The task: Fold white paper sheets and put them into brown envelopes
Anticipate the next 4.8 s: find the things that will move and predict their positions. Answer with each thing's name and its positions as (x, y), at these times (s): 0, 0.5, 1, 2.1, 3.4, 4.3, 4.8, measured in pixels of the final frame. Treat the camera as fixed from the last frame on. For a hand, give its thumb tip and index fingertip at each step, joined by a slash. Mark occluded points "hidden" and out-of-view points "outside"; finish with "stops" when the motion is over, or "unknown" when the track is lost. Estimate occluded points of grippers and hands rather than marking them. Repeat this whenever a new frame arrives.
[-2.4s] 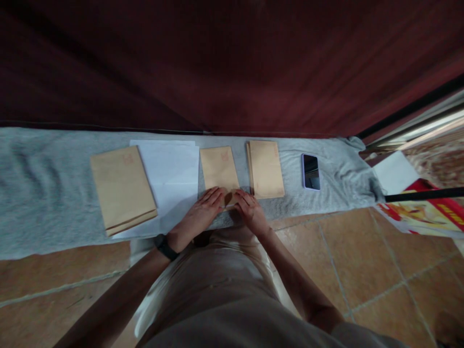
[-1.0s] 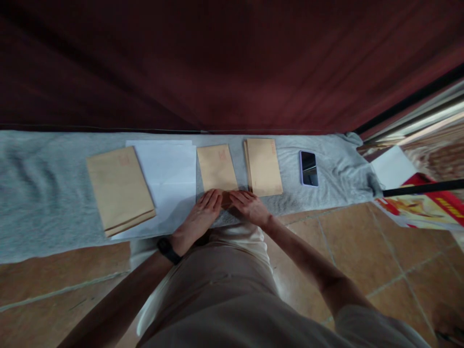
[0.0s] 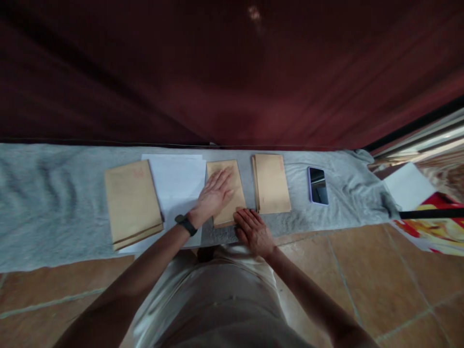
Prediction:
left hand: (231, 192)/(232, 177) (234, 188)/(237, 174) (236, 208)/(243, 195) (223, 237)/(230, 224) (222, 227)/(227, 229) (224, 222)/(226, 221) (219, 223)/(222, 225)
right hand: (238, 231)/(233, 215) (238, 230)/(233, 215) (238, 230)/(233, 216) (231, 236)/(227, 218) (242, 229)/(236, 216) (242, 215)/(239, 215) (233, 220)/(231, 221)

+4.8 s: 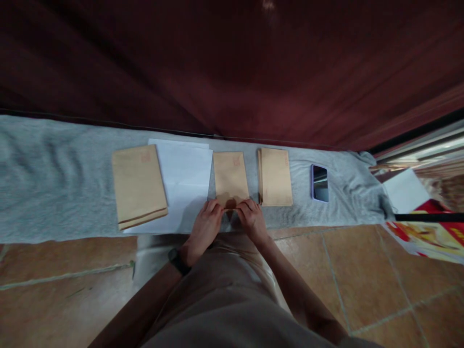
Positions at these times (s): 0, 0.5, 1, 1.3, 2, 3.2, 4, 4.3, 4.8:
brown envelope: (231, 179) (231, 179) (231, 179) (230, 179) (230, 180) (235, 190) (234, 186) stops
left hand: (223, 211)/(225, 213) (222, 210)/(225, 210) (222, 224)/(230, 209) (222, 225)/(227, 210) (222, 205)/(215, 187) (240, 174)/(243, 161) (246, 205)/(255, 195) (246, 213)/(258, 204) (247, 227)/(257, 213)
right hand: (236, 210)/(234, 211) (238, 207)/(236, 205) (228, 226)/(230, 207) (236, 223)/(238, 206) (236, 217)/(237, 204) (237, 209)/(233, 220) (239, 214)/(228, 224) (238, 219)/(229, 229) (261, 208)/(253, 209)

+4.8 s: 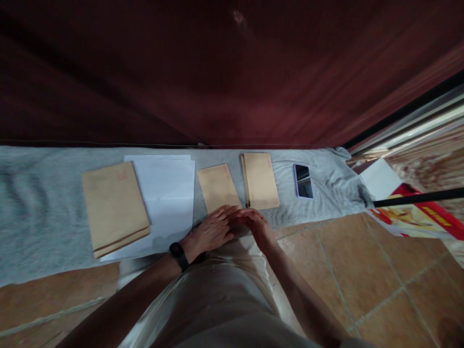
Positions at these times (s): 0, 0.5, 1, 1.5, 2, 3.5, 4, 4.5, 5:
brown envelope: (220, 192) (219, 193) (219, 192) (208, 178) (218, 193) stops
left hand: (237, 235)/(246, 219) (234, 246)/(236, 230) (226, 228)/(235, 216) (211, 203)/(211, 200) (220, 218)/(219, 220) (215, 235)/(220, 219) (219, 188)/(217, 172) (221, 217)/(227, 202) (219, 247)/(220, 222)
right hand: (247, 213)/(240, 215) (241, 217)/(235, 211) (245, 220)/(243, 211) (243, 212)/(240, 203) (228, 217)/(230, 221) (223, 242)/(222, 221) (225, 241)/(222, 221) (225, 241)/(222, 221) (221, 241)/(218, 222)

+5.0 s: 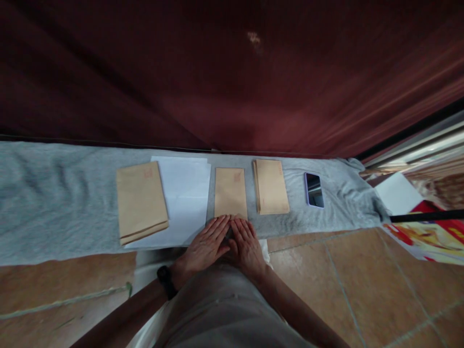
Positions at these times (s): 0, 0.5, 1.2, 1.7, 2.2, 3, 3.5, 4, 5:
brown envelope: (231, 195) (230, 196) (231, 193) (246, 183) (266, 184) (271, 185) stops
left hand: (230, 247)/(232, 222) (225, 246)/(224, 224) (226, 219)/(221, 208) (246, 216)/(238, 212) (265, 213)/(256, 211) (266, 206)/(258, 188) (255, 189)/(252, 183) (267, 188)/(262, 178) (263, 215)/(270, 198)
right hand: (232, 241)/(230, 222) (236, 241)/(236, 222) (233, 231)/(233, 218) (255, 214)/(244, 224) (285, 211)/(277, 213) (287, 207)/(283, 202) (295, 195)/(290, 192) (281, 183)/(276, 181) (269, 159)/(266, 160)

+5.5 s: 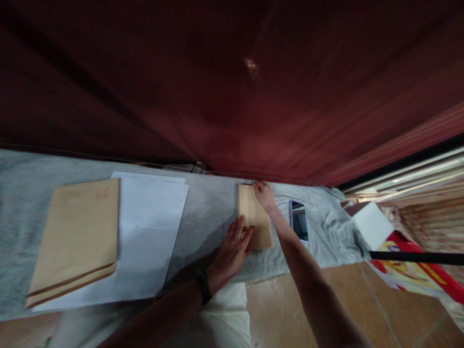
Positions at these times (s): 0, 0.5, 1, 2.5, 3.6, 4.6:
white paper sheet: (133, 236) (133, 236) (133, 236) (133, 236) (131, 236) (157, 231)
left hand: (245, 249)/(254, 229) (248, 239)/(247, 217) (255, 229)/(259, 211) (255, 239)/(253, 218) (113, 260)/(90, 245) (111, 261)/(92, 249)
right hand: (255, 184)/(251, 187) (270, 212)/(267, 208) (265, 219)/(261, 213) (253, 213)/(249, 203) (169, 239)/(172, 228) (190, 235)/(192, 240)

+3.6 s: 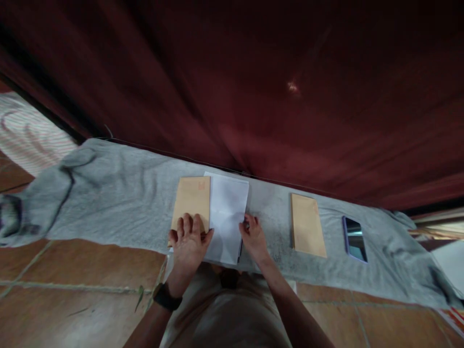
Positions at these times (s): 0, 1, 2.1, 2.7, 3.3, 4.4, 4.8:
white paper sheet: (218, 217) (236, 216) (261, 224) (260, 225) (259, 226) (262, 224) (263, 224)
left hand: (209, 230)/(197, 216) (209, 230)/(198, 219) (244, 248)/(247, 234) (272, 225)/(269, 210) (251, 208)/(247, 193) (256, 227)/(254, 210) (253, 231)/(254, 215)
right hand: (242, 224)/(242, 217) (259, 224)/(258, 229) (282, 237)/(283, 222) (260, 234)/(262, 217) (268, 225)/(272, 213) (266, 203)/(272, 194) (255, 225)/(259, 212)

